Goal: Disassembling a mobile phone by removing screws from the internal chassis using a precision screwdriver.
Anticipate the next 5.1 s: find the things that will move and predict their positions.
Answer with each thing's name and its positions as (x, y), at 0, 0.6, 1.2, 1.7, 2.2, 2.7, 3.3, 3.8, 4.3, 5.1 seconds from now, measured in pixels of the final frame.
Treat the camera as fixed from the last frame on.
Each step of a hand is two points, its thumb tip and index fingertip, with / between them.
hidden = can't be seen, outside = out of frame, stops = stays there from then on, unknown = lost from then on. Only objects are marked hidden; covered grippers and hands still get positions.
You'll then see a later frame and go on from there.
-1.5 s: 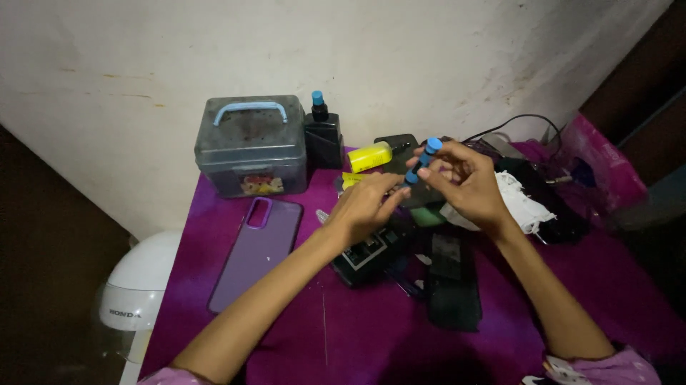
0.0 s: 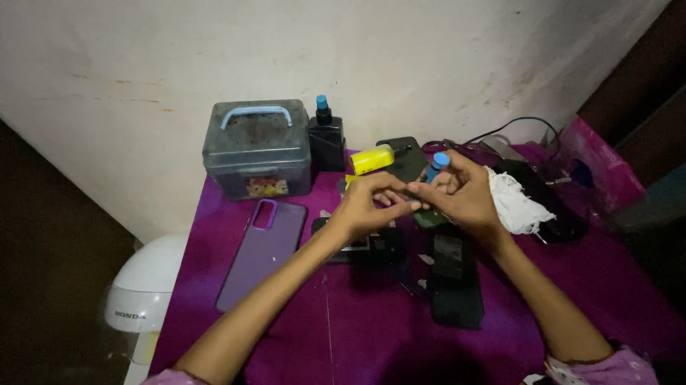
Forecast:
blue precision screwdriver: (434, 172) (432, 178) (426, 178) (433, 174) (437, 159) (436, 165) (439, 153) (431, 157) stops
black phone with exposed battery: (359, 241) (359, 241) (359, 241) (358, 243) (366, 228) (365, 228) (365, 217) stops
left hand: (415, 208)/(406, 189) (411, 206)/(415, 195) (368, 162)/(374, 154) (373, 242)/(371, 231) (387, 221)/(383, 212) (387, 221)/(384, 208) (383, 210)/(381, 200) stops
right hand: (415, 186)/(424, 174) (429, 189)/(423, 165) (420, 183)/(422, 170) (425, 182)/(427, 165) (427, 166)/(431, 149) (432, 172)/(423, 155) (424, 166)/(425, 146) (407, 162)/(427, 150) (408, 170)/(424, 161) (419, 166)/(427, 154)

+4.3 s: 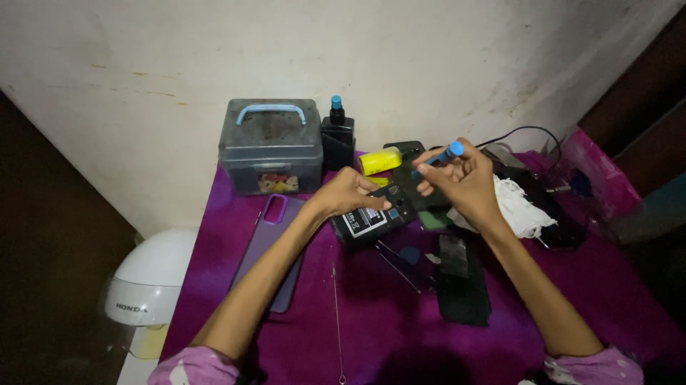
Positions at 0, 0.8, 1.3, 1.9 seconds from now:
right hand: (419, 169)/(434, 161) (428, 165)/(436, 154) (424, 156)/(431, 147) (426, 165)/(434, 154)

